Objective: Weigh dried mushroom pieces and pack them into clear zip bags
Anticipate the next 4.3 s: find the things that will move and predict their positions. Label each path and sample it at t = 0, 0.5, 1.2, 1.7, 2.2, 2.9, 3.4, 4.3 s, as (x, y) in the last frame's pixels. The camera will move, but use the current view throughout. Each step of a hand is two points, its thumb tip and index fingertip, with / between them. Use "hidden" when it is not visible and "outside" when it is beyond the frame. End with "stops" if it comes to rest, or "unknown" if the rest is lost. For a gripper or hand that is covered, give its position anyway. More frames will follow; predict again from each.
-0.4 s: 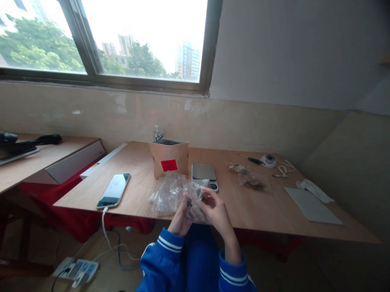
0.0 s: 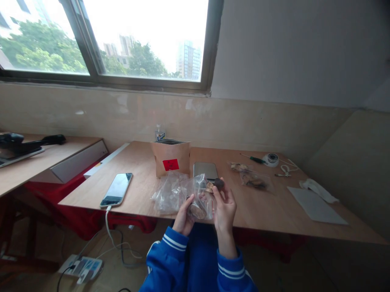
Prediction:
clear zip bag of dark mushroom pieces: (202, 200) (182, 175) (177, 182) stops
dark dried mushroom pieces: (214, 186) (231, 188) (179, 122) (169, 141) hidden hidden hidden hidden
left hand: (195, 195)/(202, 193) (178, 176)/(184, 172) (174, 179)/(177, 175) stops
right hand: (215, 187)/(221, 179) (233, 188)/(235, 184) (177, 125)/(178, 117) (172, 143)/(164, 138) (164, 147)/(158, 143) (164, 150)/(158, 145) (169, 145)/(164, 144) (169, 144)/(164, 144)

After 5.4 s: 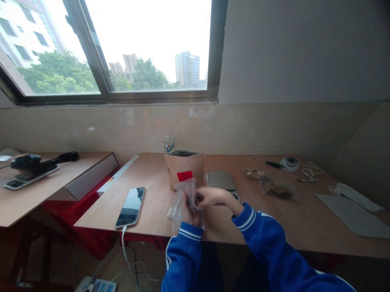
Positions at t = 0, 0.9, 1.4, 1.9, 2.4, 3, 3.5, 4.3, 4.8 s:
clear zip bag of dark mushroom pieces: (191, 197) (195, 196) (192, 195) (194, 197) (195, 197) (196, 196) (195, 198) (222, 201) (258, 223)
small dark dried mushroom piece: hidden (190, 201) (189, 201) (191, 202) (195, 200) (206, 199) hidden hidden hidden
left hand: (185, 193)/(192, 190) (185, 193)/(192, 188) (185, 193)/(191, 188) (186, 193)/(193, 191) (189, 193)/(195, 189) (188, 192)/(197, 188) (188, 193)/(196, 188) (208, 193)/(213, 190) (229, 206)/(230, 212)
right hand: (199, 209)/(194, 203) (184, 154)/(180, 157) (201, 192)/(196, 197) (195, 210)/(188, 202) (194, 208)/(187, 198) (201, 203)/(199, 200) (183, 155)/(181, 158) (233, 197)/(226, 201) (264, 205)/(258, 206)

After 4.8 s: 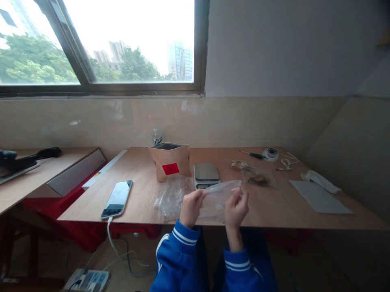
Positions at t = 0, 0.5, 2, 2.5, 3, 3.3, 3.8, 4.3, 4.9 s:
clear zip bag of dark mushroom pieces: (217, 200) (216, 202) (176, 197) (176, 197) (176, 197) (176, 197) (176, 197) (176, 197) hidden
clear zip bag of brown mushroom slices: (259, 178) (259, 178) (244, 196) (204, 194) (200, 190) (197, 193) (212, 185) (217, 188) (196, 188)
left hand: (207, 193)/(209, 198) (204, 193)/(205, 199) (177, 186)/(180, 181) (207, 195)/(205, 195) (214, 197)/(217, 195) (208, 195)/(209, 200) (200, 197)/(199, 205) (198, 193)/(205, 189) (186, 190)/(187, 185)
right hand: (237, 190)/(233, 192) (234, 192)/(231, 193) (249, 188)/(250, 186) (224, 187)/(227, 188) (215, 192)/(208, 190) (210, 197)/(201, 191) (231, 184)/(224, 188) (236, 182)/(225, 182) (201, 185)/(198, 179)

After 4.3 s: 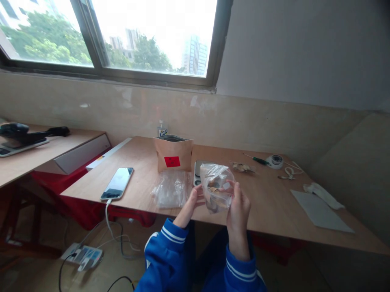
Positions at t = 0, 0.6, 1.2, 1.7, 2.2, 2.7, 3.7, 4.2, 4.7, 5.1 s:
clear zip bag of brown mushroom slices: (216, 187) (195, 183) (180, 176) (181, 181) (179, 177) (175, 182) (177, 183) (177, 182) (177, 183) (175, 185)
brown dried mushroom slices: hidden hidden hidden (187, 178) (193, 176) (197, 147) (170, 135) hidden hidden hidden
left hand: (197, 189)/(204, 186) (186, 184)/(187, 179) (175, 180)/(178, 174) (175, 181)/(177, 175) (171, 178)/(174, 170) (170, 182)/(174, 176) stops
right hand: (237, 182)/(225, 181) (201, 180)/(198, 175) (188, 176)/(187, 175) (181, 184)/(177, 179) (185, 180)/(183, 177) (196, 147)/(195, 146) (167, 140)/(166, 135) (174, 139)/(169, 132) (181, 167)/(178, 172) (176, 190)/(176, 191)

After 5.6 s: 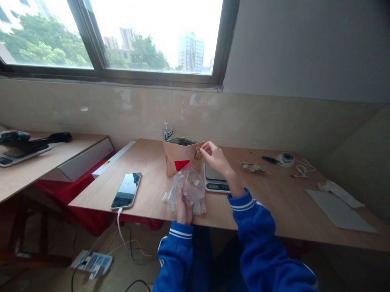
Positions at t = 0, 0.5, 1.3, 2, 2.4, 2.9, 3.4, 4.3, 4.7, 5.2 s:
clear zip bag of brown mushroom slices: (189, 187) (189, 186) (208, 190) (186, 196) stops
clear zip bag of pale mushroom pieces: (253, 168) (253, 168) (253, 168) (255, 168) (249, 195) (223, 208) (211, 194) (218, 207) (219, 210) (237, 199)
single brown dried mushroom slice: (198, 153) (189, 135) hidden hidden hidden hidden hidden hidden hidden hidden
left hand: (183, 188)/(186, 181) (183, 188)/(188, 183) (198, 190)/(199, 185) (184, 185)/(182, 180) (192, 191)/(189, 183) (221, 202)/(221, 204) (214, 197)/(217, 203) (215, 200)/(211, 209) (215, 198)/(216, 203) (174, 191)/(174, 204)
right hand: (200, 148)/(201, 150) (191, 133)/(189, 133) (214, 170)/(213, 169) (247, 170)/(248, 167) (274, 187)/(271, 185) (230, 189)/(234, 183) (219, 197)/(210, 196) (217, 206)/(214, 211) (213, 204)/(214, 212) (253, 192)/(256, 207)

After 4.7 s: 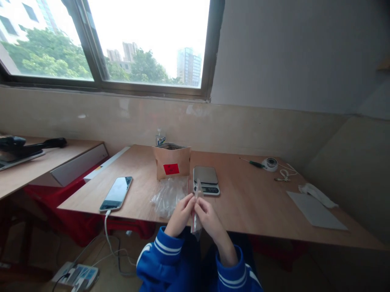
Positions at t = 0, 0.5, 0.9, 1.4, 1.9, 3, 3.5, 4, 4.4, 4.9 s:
clear zip bag of pale mushroom pieces: (197, 208) (216, 200) (215, 200) (196, 200) (196, 200) (185, 197) (174, 192) stops
pale dried mushroom pieces: hidden hidden hidden hidden hidden (207, 188) (216, 173) (172, 146) (168, 149) hidden
left hand: (196, 198)/(198, 204) (159, 192)/(158, 204) (191, 196)/(194, 203) (185, 190)/(185, 187) (189, 192)/(188, 187) (174, 190)/(177, 184) (170, 185)/(175, 182) stops
right hand: (192, 203)/(194, 211) (230, 193)/(233, 206) (232, 196)/(233, 204) (210, 196)/(208, 192) (196, 202)/(199, 189) (205, 190)/(209, 181) (217, 172)/(215, 169) (169, 146)/(165, 139) (166, 151)/(161, 146) (169, 152)/(161, 147)

